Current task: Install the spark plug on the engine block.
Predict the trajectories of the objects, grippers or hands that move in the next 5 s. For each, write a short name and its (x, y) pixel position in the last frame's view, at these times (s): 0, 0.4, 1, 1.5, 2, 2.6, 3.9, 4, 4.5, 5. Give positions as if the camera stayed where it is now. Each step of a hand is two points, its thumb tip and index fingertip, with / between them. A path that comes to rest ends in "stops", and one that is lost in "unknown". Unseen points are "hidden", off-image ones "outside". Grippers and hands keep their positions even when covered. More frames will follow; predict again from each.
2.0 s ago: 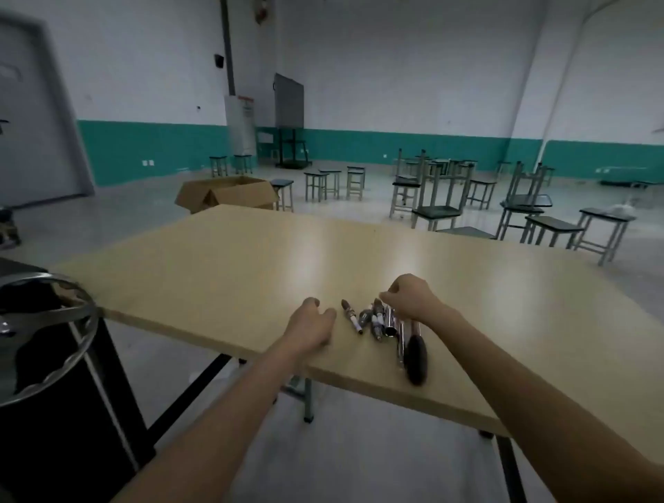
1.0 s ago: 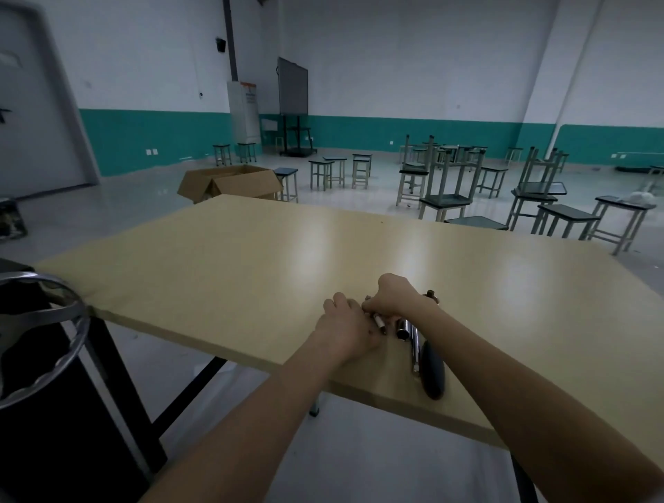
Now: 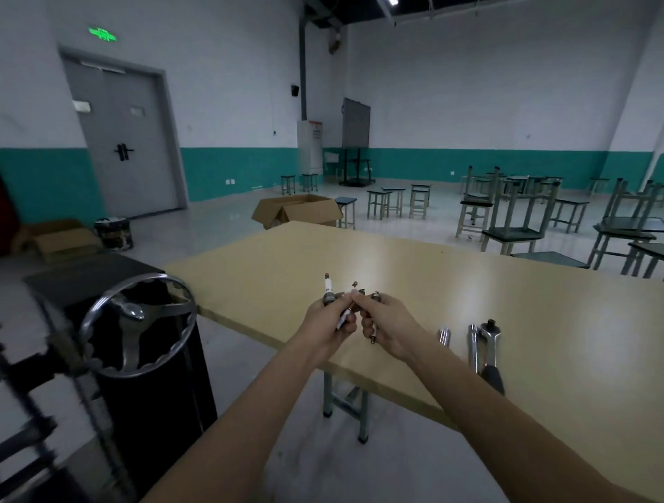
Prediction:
white-tipped spark plug: (360, 295) (197, 313) hidden hidden hidden hidden hidden hidden hidden hidden
white-tipped spark plug: (375, 324) (194, 365) hidden hidden hidden hidden hidden hidden hidden hidden
white-tipped spark plug: (345, 311) (173, 319) hidden hidden hidden hidden hidden hidden hidden hidden
white-tipped spark plug: (329, 291) (149, 320) hidden hidden hidden hidden hidden hidden hidden hidden
left hand: (353, 293)/(360, 300) (181, 316)/(192, 319) unknown
right hand: (351, 293)/(356, 306) (188, 311)/(188, 322) unknown

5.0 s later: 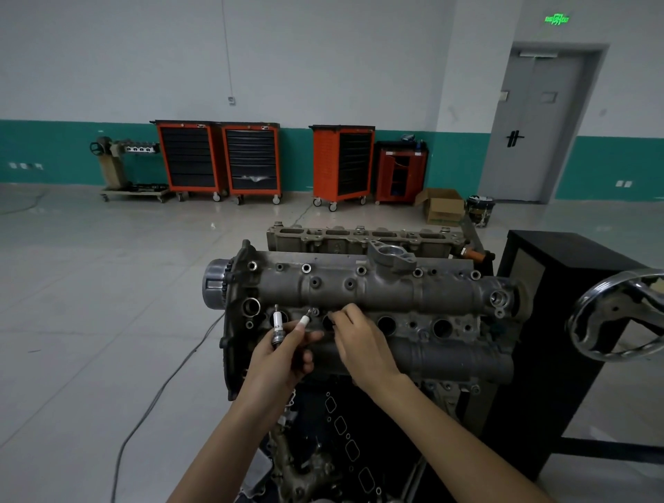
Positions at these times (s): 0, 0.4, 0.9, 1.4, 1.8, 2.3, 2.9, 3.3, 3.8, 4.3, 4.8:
white-tipped spark plug: (302, 325) (343, 328) (406, 332) (390, 334) (386, 329) (386, 324) hidden hidden hidden hidden hidden
white-tipped spark plug: (278, 329) (312, 327) (344, 330) (346, 342) (365, 342) (367, 340) (409, 340) (458, 339) (445, 335) hidden hidden
left hand: (304, 324)/(310, 323) (343, 324)/(360, 327) (369, 328)/(380, 335) (348, 340)/(361, 350) (373, 344)/(381, 349) (376, 343)/(384, 348) (418, 355)/(432, 348) (446, 347)/(446, 335) (425, 338)/(430, 337) (444, 325)/(442, 320) (427, 323)/(432, 318)
right hand: (336, 327)/(330, 318) (348, 318)/(337, 330) (414, 322)/(408, 320) (391, 336)/(386, 321) (386, 339)/(391, 336) (382, 318)/(391, 321) (416, 322)/(410, 334) (457, 330)/(461, 338) (442, 338)/(444, 324) (450, 333)/(441, 320) (446, 327)/(442, 324)

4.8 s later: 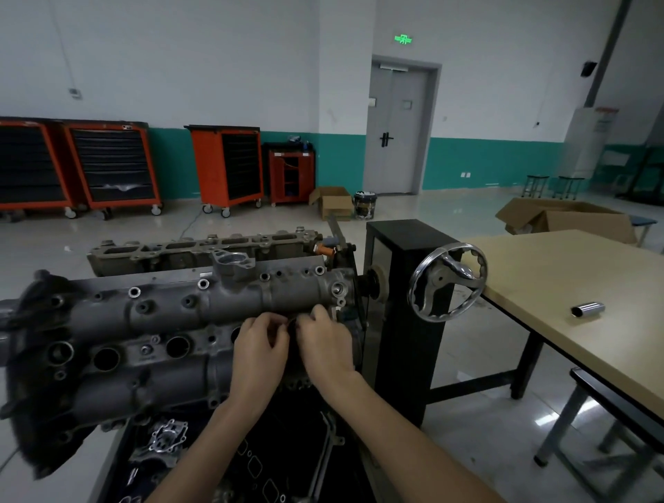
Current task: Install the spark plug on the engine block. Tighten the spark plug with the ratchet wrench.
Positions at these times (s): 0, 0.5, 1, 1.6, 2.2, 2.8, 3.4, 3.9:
chrome spark plug socket: (587, 310) (587, 310) (587, 310) outside outside (585, 268) (244, 265) (149, 293)
chrome extension bar: hidden hidden outside outside outside outside (287, 309) (151, 343)
ratchet wrench with black and red handle: hidden hidden outside outside outside outside (329, 334) (257, 342)
left hand: (280, 324)/(285, 318) (409, 331)/(424, 326) (596, 307)/(585, 305) (661, 338)/(649, 340) outside (639, 261)/(634, 282) (275, 247)/(289, 273) (181, 284)/(195, 306)
right hand: (301, 324)/(299, 321) (410, 327)/(400, 321) outside/(661, 336) outside outside (646, 269)/(638, 283) (318, 247)/(273, 282) (243, 247)/(219, 286)

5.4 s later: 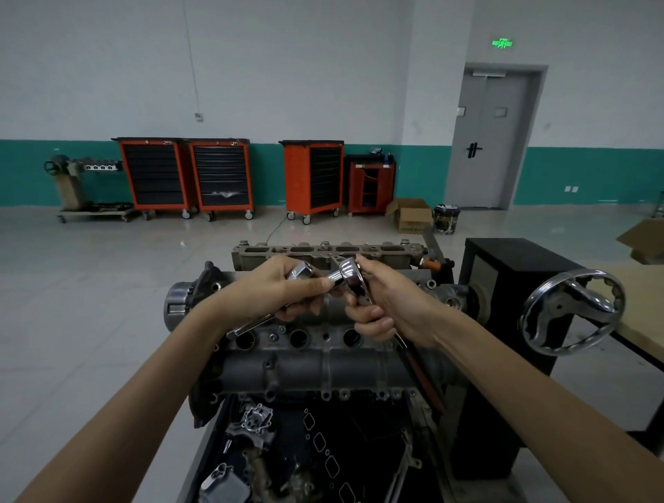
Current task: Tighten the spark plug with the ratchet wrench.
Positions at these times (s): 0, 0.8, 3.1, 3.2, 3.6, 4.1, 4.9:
chrome spark plug socket: (301, 273) (240, 294) hidden hidden hidden hidden hidden
chrome extension bar: (282, 308) (312, 278) hidden hidden hidden hidden hidden
ratchet wrench with black and red handle: (394, 336) (406, 335) (294, 324) (286, 315) (303, 339) (288, 382) (274, 306)
left hand: (336, 281)/(322, 310) (266, 291)/(270, 293) unknown
right hand: (353, 248)/(353, 303) (368, 254)/(377, 289) (178, 364)/(213, 349) (177, 366)/(213, 352) (207, 369)/(241, 363) (202, 354)/(240, 379) (251, 315)/(235, 313)

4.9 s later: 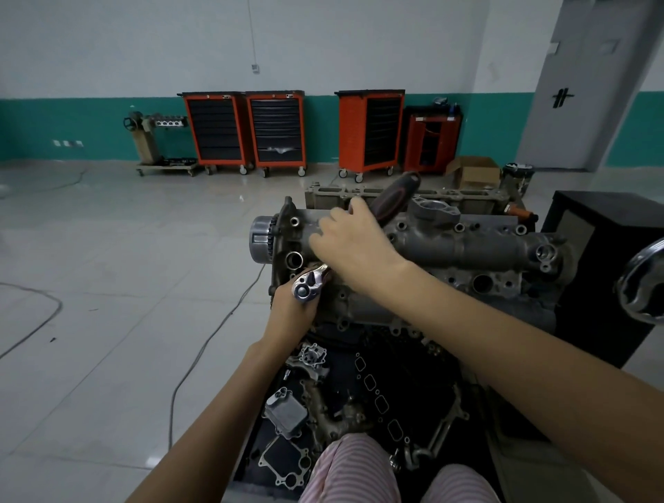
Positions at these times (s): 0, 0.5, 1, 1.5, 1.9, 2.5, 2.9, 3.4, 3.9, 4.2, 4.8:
ratchet wrench with black and red handle: (355, 239) (364, 334) (383, 301) (346, 238) (344, 350) (349, 347) (371, 250) (345, 350) (369, 254) (335, 357) (371, 281)
left hand: (320, 279)/(332, 280) (317, 290)/(327, 268) (312, 297)/(317, 288) (317, 285)/(322, 294) (318, 281)/(318, 267) (320, 290)/(327, 266) (310, 295)/(317, 303) (319, 283)/(324, 265) (309, 292)/(318, 299) (319, 281)/(326, 266) (309, 297)/(318, 301)
right hand: (333, 245)/(318, 242) (308, 317)/(321, 324) (334, 296)/(329, 284) (324, 257)/(320, 258) (312, 331)/(310, 332) (313, 318)/(314, 323) (275, 293)/(323, 269) (291, 273)/(300, 309) (278, 275)/(324, 280) (292, 270)/(301, 319) (278, 276)/(323, 290)

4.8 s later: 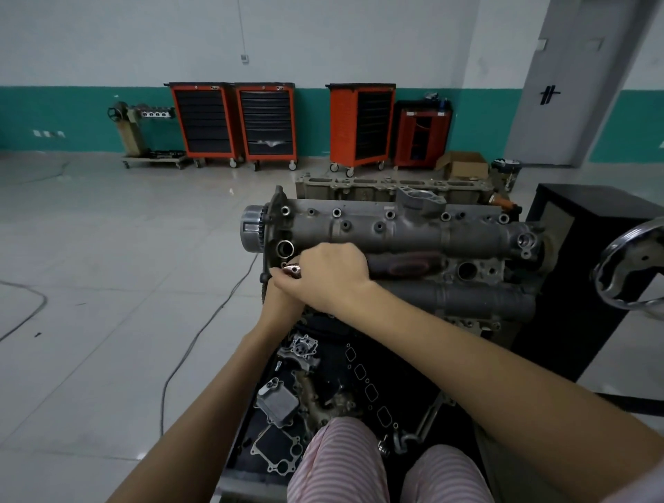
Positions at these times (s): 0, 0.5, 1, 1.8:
ratchet wrench with black and red handle: (361, 267) (339, 320) (332, 211) (363, 256)
left hand: (301, 285)/(310, 287) (314, 268)/(318, 255) (300, 276)/(306, 286) (303, 281)/(310, 284)
right hand: (270, 262)/(314, 276) (286, 257)/(303, 273) (269, 277)/(317, 254) (268, 261)/(317, 271)

